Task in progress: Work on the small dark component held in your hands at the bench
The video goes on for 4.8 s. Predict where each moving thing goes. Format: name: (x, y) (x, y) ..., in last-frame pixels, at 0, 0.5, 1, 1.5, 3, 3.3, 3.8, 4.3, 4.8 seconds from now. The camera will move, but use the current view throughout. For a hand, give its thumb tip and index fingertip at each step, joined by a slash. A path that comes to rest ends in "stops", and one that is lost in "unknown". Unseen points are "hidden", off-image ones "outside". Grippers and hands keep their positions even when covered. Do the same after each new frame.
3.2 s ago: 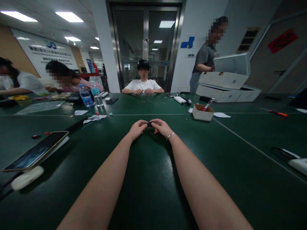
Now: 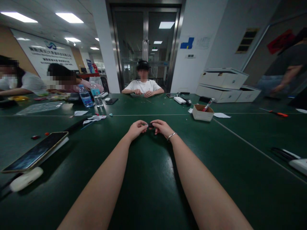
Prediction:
left hand: (148, 125)/(147, 125) (147, 124)/(147, 124) (147, 124)/(147, 123) (147, 126)/(146, 122) (145, 121)/(144, 127) (145, 121)/(144, 128) (144, 121)/(143, 130) (146, 121)/(144, 128) (143, 121)/(143, 129)

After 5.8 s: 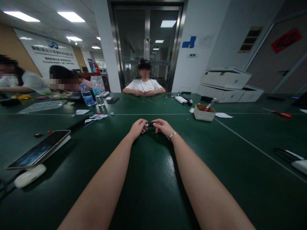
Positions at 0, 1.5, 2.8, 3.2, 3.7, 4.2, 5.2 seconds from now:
right hand: (152, 125)/(151, 123) (152, 125)/(151, 123) (152, 126)/(151, 123) (152, 126)/(151, 122) (152, 126)/(152, 122) (152, 125)/(153, 118) (152, 123)/(154, 117)

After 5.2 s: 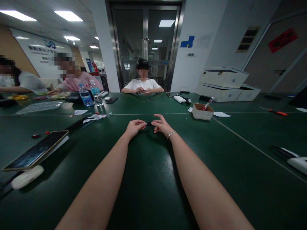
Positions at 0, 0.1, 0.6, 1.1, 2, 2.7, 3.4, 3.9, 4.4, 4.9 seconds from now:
right hand: (151, 123)/(153, 116) (152, 121)/(152, 120) (151, 125)/(153, 115) (151, 123)/(152, 119) (152, 124)/(150, 122) stops

